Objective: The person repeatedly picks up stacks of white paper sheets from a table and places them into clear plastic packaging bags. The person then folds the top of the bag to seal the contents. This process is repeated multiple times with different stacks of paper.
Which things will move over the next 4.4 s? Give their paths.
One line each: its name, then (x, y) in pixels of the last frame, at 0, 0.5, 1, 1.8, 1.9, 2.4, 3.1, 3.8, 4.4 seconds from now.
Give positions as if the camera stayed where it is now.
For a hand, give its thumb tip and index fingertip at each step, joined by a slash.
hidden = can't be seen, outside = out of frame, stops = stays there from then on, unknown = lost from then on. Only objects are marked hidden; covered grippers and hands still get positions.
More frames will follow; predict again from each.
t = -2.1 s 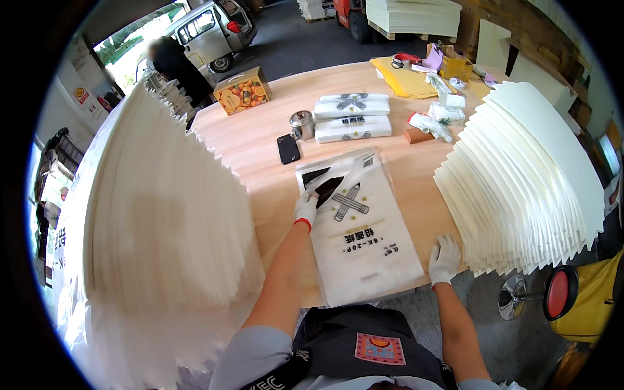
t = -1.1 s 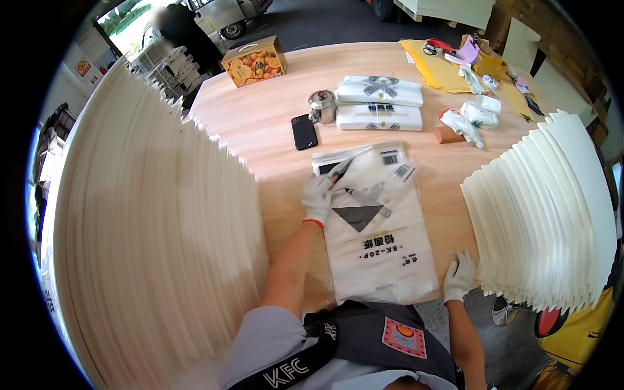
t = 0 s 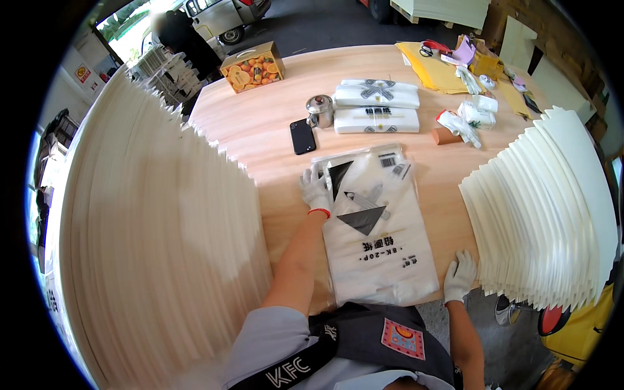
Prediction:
folded printed plastic bags: (374, 224) (374, 224) (375, 224) (375, 225) (375, 221) (378, 223) (437, 71) (445, 100) (445, 100)
left hand: (324, 179)/(322, 169) (342, 188)/(325, 175) (357, 195)/(359, 191) (377, 224)/(381, 214) (394, 248)/(398, 247) (349, 214)/(341, 198) (372, 37)/(365, 24) (383, 286)/(379, 279) (381, 275)/(375, 273)

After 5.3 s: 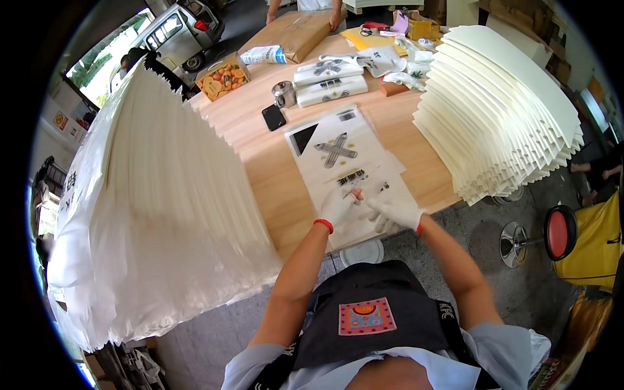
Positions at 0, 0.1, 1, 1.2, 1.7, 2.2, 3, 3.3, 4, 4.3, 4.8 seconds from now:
clear printed packaging bag: (349, 174) (349, 174) (373, 177) (371, 188) (438, 178) (437, 214) (353, 145) (362, 155) (349, 185) (356, 187) (363, 226)
stack of white paper sheets: (522, 73) (522, 73) (522, 73) (522, 73) (516, 72) (466, 125) (417, 157) (415, 206) (363, 208) (366, 211) (363, 221)
left hand: (358, 191)/(360, 197) (361, 192)/(362, 197) (446, 231)/(456, 221) (420, 180)/(423, 173) (494, 133)/(488, 131) (425, 84)/(427, 91) (360, 112)/(359, 91) (408, 231)/(424, 209) (389, 220)/(396, 210) (330, 238)/(327, 232) (332, 293)/(328, 296)
right hand: (370, 205)/(373, 218) (366, 195)/(366, 201) (403, 215)/(409, 218) (529, 167)/(530, 156) (563, 129)/(567, 121) (540, 136)/(534, 121) (463, 200)/(466, 194) (437, 205)/(433, 197) (401, 213)/(404, 198) (412, 212)/(415, 208) (416, 285)/(420, 279)

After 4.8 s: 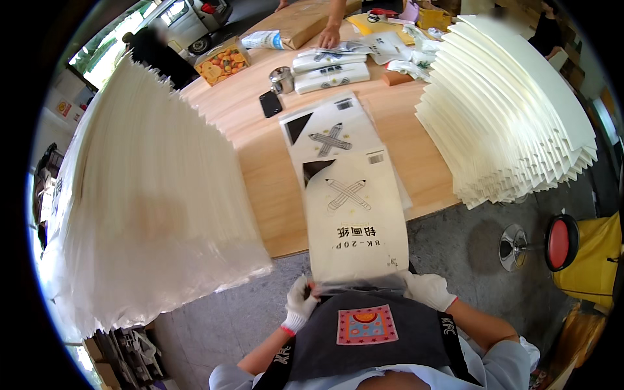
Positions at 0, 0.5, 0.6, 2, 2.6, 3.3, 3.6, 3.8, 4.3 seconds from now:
folded printed plastic bags: (380, 47) (380, 47) (380, 47) (380, 47) (380, 47) (395, 146) (389, 148) (381, 149) (381, 141)
clear printed packaging bag: (355, 222) (343, 211) (340, 203) (245, 130) (94, 168) (75, 149) stops
stack of white paper sheets: (355, 216) (344, 199) (342, 192) (222, 118) (90, 157) hidden hidden hidden hidden
left hand: (318, 289)/(314, 292) (288, 276)/(284, 280) (299, 291)/(297, 293) (236, 380)/(204, 344) (64, 279)/(61, 274) (239, 304)/(242, 300) (300, 292)/(300, 287) (302, 287)/(302, 281) (305, 294)/(307, 288)
right hand: (404, 289)/(409, 283) (383, 232)/(376, 227) (377, 223)/(372, 221) (328, 209)/(305, 203) (99, 108)/(114, 99) (406, 145)/(418, 134) (414, 158)/(422, 155) (408, 153)/(417, 151) (398, 131)/(403, 125)

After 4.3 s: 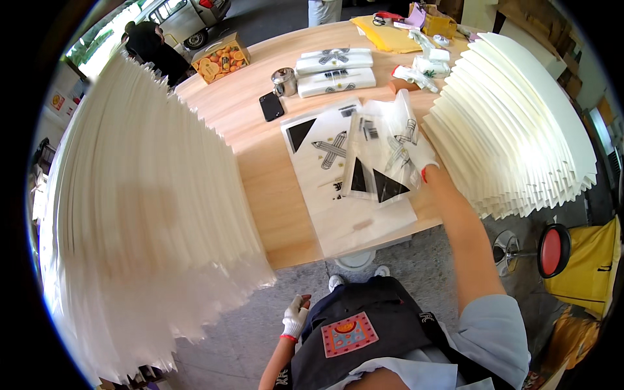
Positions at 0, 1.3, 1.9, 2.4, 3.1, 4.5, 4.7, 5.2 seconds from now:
folded printed plastic bags: (384, 148) (465, 282) (483, 262) (497, 311) (471, 303) (548, 324) (559, 326) (573, 356)
left hand: (307, 302)/(309, 296) (443, 247)/(455, 262) (478, 261)/(475, 262) (496, 291)/(496, 276) (460, 287)/(460, 287) (557, 314)/(547, 327) (563, 320)/(554, 330) (569, 326)/(565, 329)
right hand: (406, 142)/(411, 136) (479, 298)/(486, 286) (492, 290)/(506, 282) (490, 310)/(496, 312) (467, 317)/(476, 307) (547, 322)/(547, 333) (552, 327)/(557, 326) (562, 363)/(564, 359)

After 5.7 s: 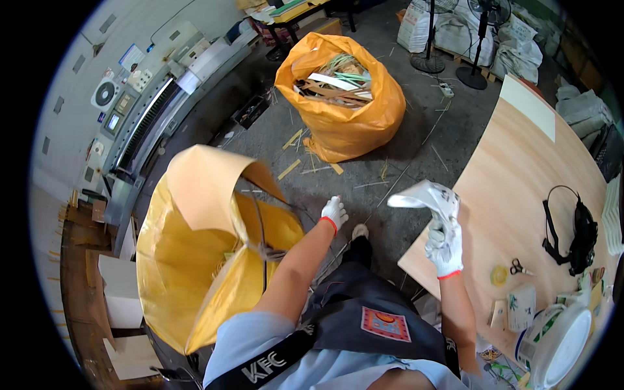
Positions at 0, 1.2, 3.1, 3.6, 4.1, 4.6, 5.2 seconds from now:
folded printed plastic bags: (432, 200) (336, 137) hidden hidden hidden hidden hidden
left hand: (331, 199)/(335, 201) (326, 141)/(329, 142) (398, 279)/(403, 277) (387, 362)/(389, 360) (418, 375)/(419, 369) outside outside
right hand: (451, 215)/(437, 225) (327, 132)/(328, 133) (300, 226)/(303, 222) (318, 311)/(320, 305) (318, 348)/(320, 343) outside outside

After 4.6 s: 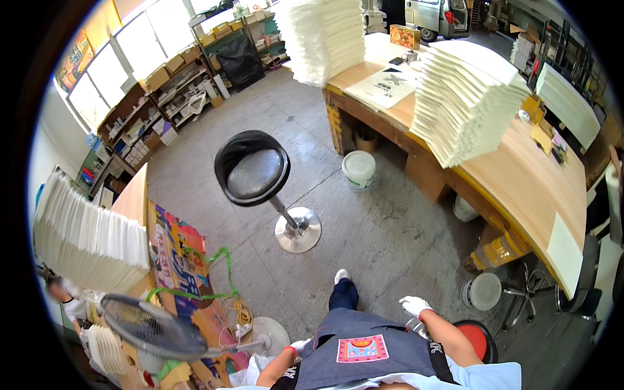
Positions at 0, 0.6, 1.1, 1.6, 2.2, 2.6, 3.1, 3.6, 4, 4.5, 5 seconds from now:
clear printed packaging bag: (383, 86) (383, 86) (383, 79) (385, 83) (379, 79) (377, 68) (369, 62) (394, 65) (376, 63) (375, 51) (363, 50)
stack of white paper sheets: (478, 60) (478, 60) (478, 60) (478, 60) (478, 60) (478, 60) (478, 60) (460, 42) (429, 65) (428, 73) (378, 102)
left hand: (314, 335)/(313, 340) (338, 165)/(337, 168) (366, 104)/(365, 104) (373, 108)/(374, 109) (386, 76)/(387, 78) (382, 69)/(386, 69) (384, 65)/(390, 69) (409, 42)/(421, 52) (401, 25)/(406, 32) (383, 65)/(400, 59) (357, 76)/(368, 73)
right hand: (404, 306)/(400, 303) (402, 256)/(405, 262) (376, 154)/(375, 158) (363, 133)/(364, 135) (384, 99)/(381, 107) (374, 87)/(379, 91) (397, 49)/(405, 49) (423, 39)/(424, 39) (424, 49)/(441, 51) (399, 67)/(407, 70) (379, 87)/(384, 91)

